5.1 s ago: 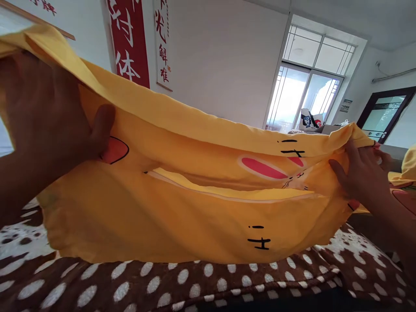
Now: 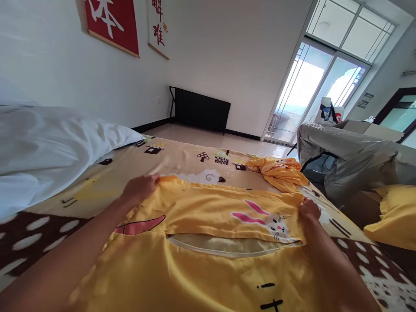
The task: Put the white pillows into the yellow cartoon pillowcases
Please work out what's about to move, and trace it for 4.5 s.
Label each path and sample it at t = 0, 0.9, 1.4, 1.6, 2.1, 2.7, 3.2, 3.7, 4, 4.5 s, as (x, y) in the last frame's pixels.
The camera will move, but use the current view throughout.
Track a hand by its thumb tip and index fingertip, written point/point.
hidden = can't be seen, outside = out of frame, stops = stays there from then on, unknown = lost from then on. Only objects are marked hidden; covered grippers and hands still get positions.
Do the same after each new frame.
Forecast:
yellow rabbit-print pillowcase: (221, 258) (227, 252) stops
right hand: (302, 203)/(302, 201) (295, 210)/(292, 205) (229, 202)/(226, 197) (248, 202)/(246, 199) (277, 214)/(274, 209) (292, 228)/(289, 222) (256, 232)/(254, 218) (322, 249)/(312, 243) (277, 283)/(267, 262) (306, 283)/(295, 257)

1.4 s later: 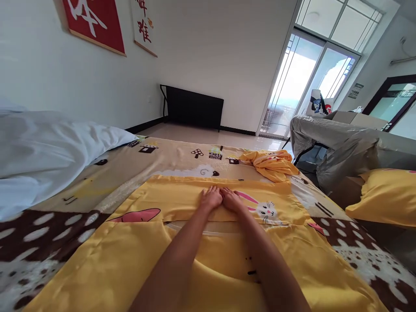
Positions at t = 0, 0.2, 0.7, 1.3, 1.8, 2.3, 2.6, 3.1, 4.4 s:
left hand: (225, 192)/(220, 187) (200, 190)/(196, 184) (173, 197)/(176, 193) (168, 209)/(165, 200) (204, 214)/(202, 201) (150, 231)/(151, 214) (211, 311)/(221, 268) (147, 264)/(160, 238) (222, 257)/(228, 234)
right hand: (222, 193)/(219, 189) (240, 192)/(239, 190) (266, 201)/(264, 197) (279, 212)/(278, 207) (246, 217)/(245, 206) (304, 228)/(297, 224) (262, 256)/(255, 240) (289, 256)/(282, 236) (234, 255)/(228, 233)

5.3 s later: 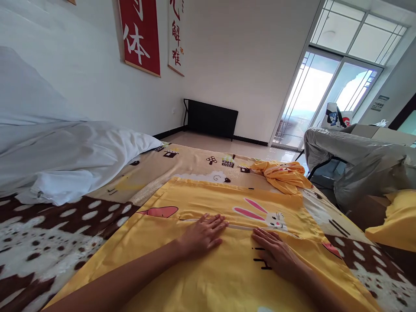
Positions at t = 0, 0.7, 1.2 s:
left hand: (223, 240)/(229, 223) (225, 211)/(230, 203) (180, 188)/(180, 182)
right hand: (261, 253)/(252, 236) (240, 213)/(236, 205) (286, 204)/(286, 198)

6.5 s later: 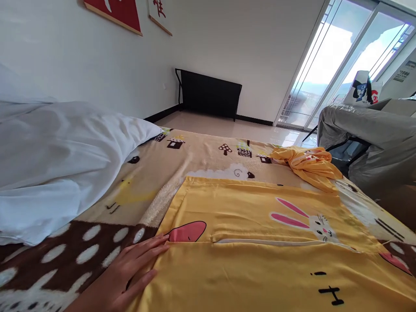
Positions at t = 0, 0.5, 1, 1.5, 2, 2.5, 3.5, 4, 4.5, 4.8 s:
left hand: (154, 269)/(168, 248) (150, 253)/(161, 242) outside/(237, 275) (203, 294)/(217, 262) (200, 269)/(205, 244) (200, 255)/(200, 243) (188, 258)/(188, 234) (186, 259)/(187, 234) (184, 264)/(188, 238) (187, 260)/(187, 235)

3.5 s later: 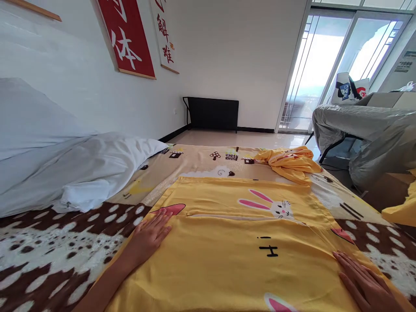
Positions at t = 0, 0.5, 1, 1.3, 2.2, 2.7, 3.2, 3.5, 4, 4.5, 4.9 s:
left hand: (168, 228)/(171, 214) (167, 229)/(171, 214) (166, 232)/(172, 218) (167, 229)/(171, 215) (165, 231)/(171, 218) (221, 200)/(223, 191) (189, 189)/(187, 186) (196, 187)/(199, 180) (195, 188)/(194, 183) (197, 211)/(204, 202) (198, 211)/(211, 203)

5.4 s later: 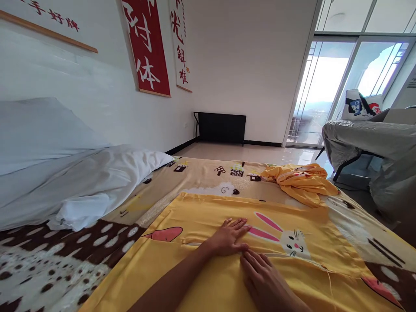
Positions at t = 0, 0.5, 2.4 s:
white pillow: (91, 184) (91, 184) (73, 174)
left hand: (249, 249)/(252, 228) (252, 242)/(253, 220) (84, 158)/(91, 160)
right hand: (249, 280)/(238, 262) (247, 301)/(239, 294) (230, 302)/(232, 299)

